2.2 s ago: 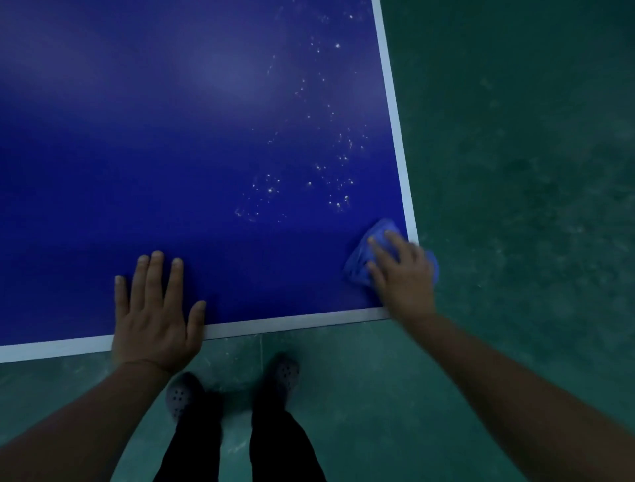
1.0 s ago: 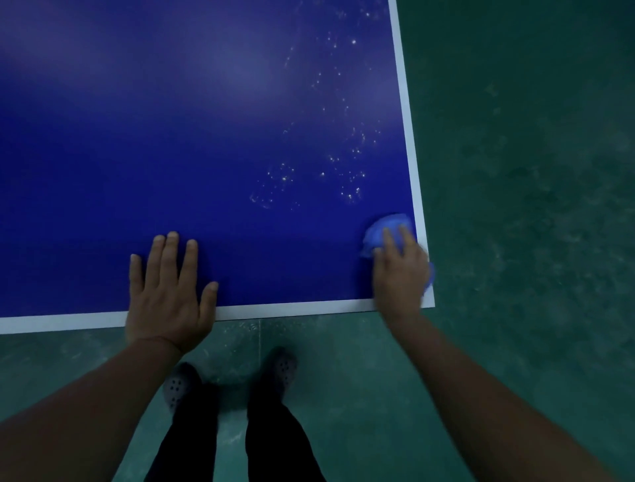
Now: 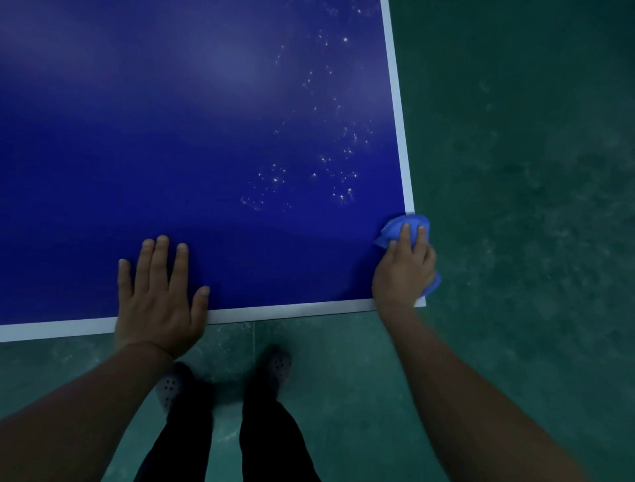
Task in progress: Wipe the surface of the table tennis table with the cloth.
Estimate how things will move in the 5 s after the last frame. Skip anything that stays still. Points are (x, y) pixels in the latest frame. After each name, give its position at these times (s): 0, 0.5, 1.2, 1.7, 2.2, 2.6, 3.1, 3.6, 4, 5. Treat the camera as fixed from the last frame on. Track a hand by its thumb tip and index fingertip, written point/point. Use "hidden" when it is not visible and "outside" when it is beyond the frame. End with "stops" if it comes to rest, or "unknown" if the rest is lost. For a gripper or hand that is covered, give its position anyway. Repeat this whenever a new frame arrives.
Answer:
blue cleaning cloth: (409, 248) (401, 267) (266, 188) (315, 232) (365, 214) (193, 172) (381, 131) (381, 127) (392, 218) (386, 179)
left hand: (202, 284)/(173, 246) (204, 285)/(175, 247) (197, 284)/(171, 250) (201, 282)/(175, 258) (204, 277)/(179, 258) (201, 279)/(177, 262) (204, 278)/(178, 264) (203, 280)/(176, 259) (204, 278)/(176, 255) (221, 173)/(204, 147)
right hand: (396, 245)/(405, 229) (386, 267)/(392, 251) (253, 200)/(251, 173) (304, 244)/(302, 219) (348, 219)/(353, 200) (178, 190)/(168, 156) (365, 125)/(375, 111) (367, 125)/(372, 108) (374, 224)/(377, 206) (370, 180)/(376, 166)

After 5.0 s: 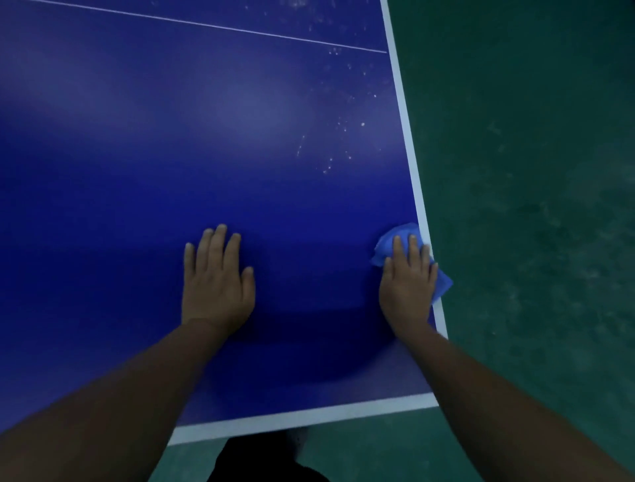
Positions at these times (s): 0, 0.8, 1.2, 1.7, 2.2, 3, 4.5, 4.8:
blue cleaning cloth: (409, 260) (347, 150) (330, 187) (407, 219) (432, 332) (380, 220) (334, 171) (338, 153)
left hand: (246, 268)/(230, 239) (253, 256)/(235, 232) (253, 257)/(234, 234) (255, 255)/(235, 230) (255, 255)/(235, 229) (255, 256)/(237, 231) (284, 239)/(254, 227) (283, 240)/(254, 228)
right hand: (392, 263)/(397, 244) (336, 150)/(337, 130) (316, 197)/(315, 179) (392, 220)/(397, 206) (417, 338)/(419, 312) (363, 223)/(367, 200) (323, 184)/(311, 162) (323, 161)/(316, 137)

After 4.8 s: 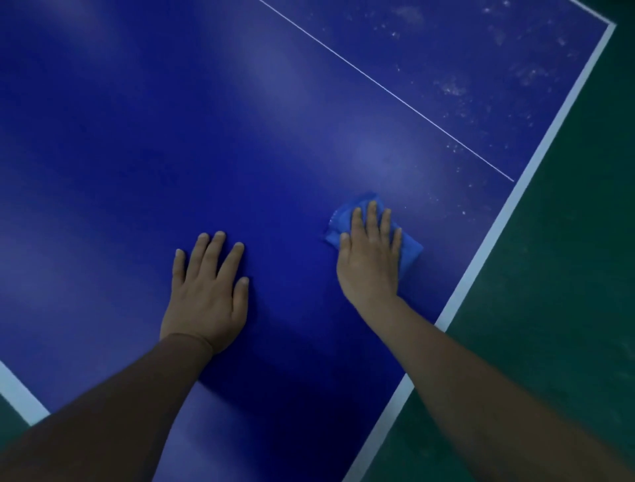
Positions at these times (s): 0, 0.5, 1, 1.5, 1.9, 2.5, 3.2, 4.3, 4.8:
blue cleaning cloth: (372, 238) (443, 190) (481, 207) (368, 175) (465, 148) (510, 148) (494, 130) (520, 83) (507, 107)
left hand: (241, 277)/(234, 245) (243, 277)/(231, 246) (317, 249)/(289, 223) (349, 247)/(320, 226) (346, 249)/(317, 226) (347, 247)/(318, 227) (346, 247)/(320, 226) (452, 208)/(414, 205) (450, 209)/(415, 205)
right hand: (349, 234)/(363, 208) (430, 184)/(443, 167) (466, 202)/(477, 182) (347, 182)/(352, 155) (454, 145)/(463, 129) (500, 150)/(498, 136) (481, 124)/(484, 109) (509, 85)/(503, 72) (505, 120)/(486, 110)

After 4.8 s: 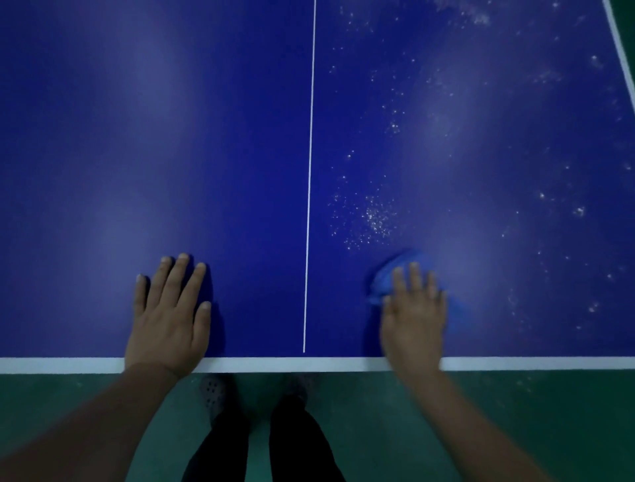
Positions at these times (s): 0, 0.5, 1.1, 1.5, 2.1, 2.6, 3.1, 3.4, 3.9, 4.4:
blue cleaning cloth: (413, 292) (468, 208) (490, 222) (268, 199) (366, 156) (446, 157) (461, 155) (312, 117) (464, 96) (478, 88)
left hand: (201, 300)/(194, 266) (202, 300)/(193, 264) (202, 300)/(193, 265) (203, 302)/(196, 266) (203, 305)/(194, 271) (245, 170)/(232, 141) (254, 155)/(240, 131) (252, 156)/(238, 136) stops
right hand: (391, 299)/(399, 274) (452, 195)/(468, 185) (473, 210)/(487, 197) (243, 211)/(244, 182) (349, 156)/(362, 132) (432, 144)/(450, 133) (445, 145)/(461, 136) (289, 118)/(296, 99) (453, 82)/(470, 80) (464, 72)/(475, 76)

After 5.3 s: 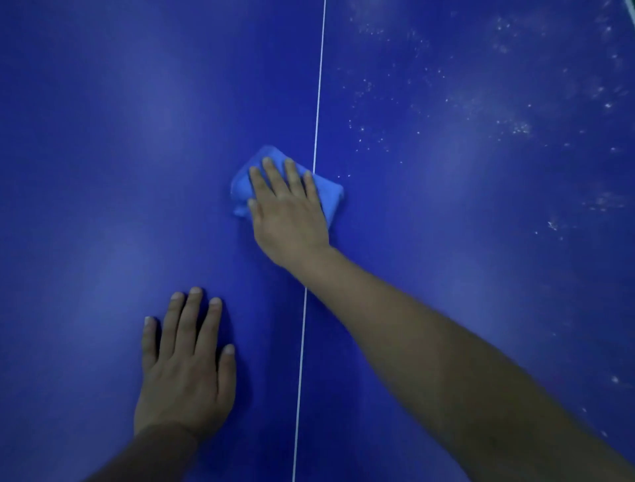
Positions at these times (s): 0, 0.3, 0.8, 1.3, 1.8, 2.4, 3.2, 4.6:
blue cleaning cloth: (284, 189) (489, 155) (458, 159) (478, 179) (508, 271) (539, 438) outside outside
left hand: (225, 348)/(210, 304) (226, 347)/(212, 303) (226, 347)/(209, 303) (226, 345)/(209, 301) (225, 342)/(207, 300) (244, 384)/(222, 335) outside outside
right hand: (256, 201)/(259, 170) (479, 141)/(494, 138) (446, 152)/(452, 142) (462, 182)/(461, 158) (489, 286)/(473, 257) (515, 457)/(494, 409) outside outside

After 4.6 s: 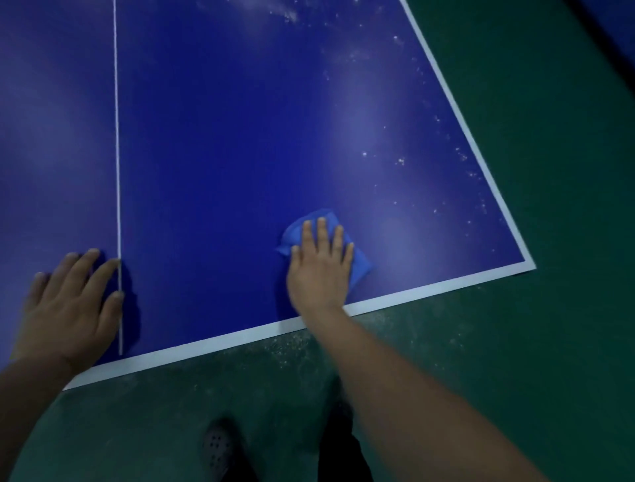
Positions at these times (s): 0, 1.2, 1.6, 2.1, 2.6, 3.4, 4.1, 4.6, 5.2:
blue cleaning cloth: (321, 251) (475, 235) (491, 227) (496, 228) (481, 227) (494, 212) (454, 232) (400, 172) (452, 152)
left hand: (116, 289)/(104, 266) (335, 271)/(311, 253) (334, 271)/(310, 254) (335, 270)/(311, 252) (335, 269)/(311, 251) (335, 269)/(311, 253) stops
right hand: (299, 245)/(313, 221) (461, 237)/(461, 220) (475, 223)/(479, 207) (486, 234)/(478, 220) (485, 228)/(471, 216) (480, 206)/(482, 196) (436, 237)/(435, 222) (391, 178)/(387, 161) (440, 153)/(439, 139)

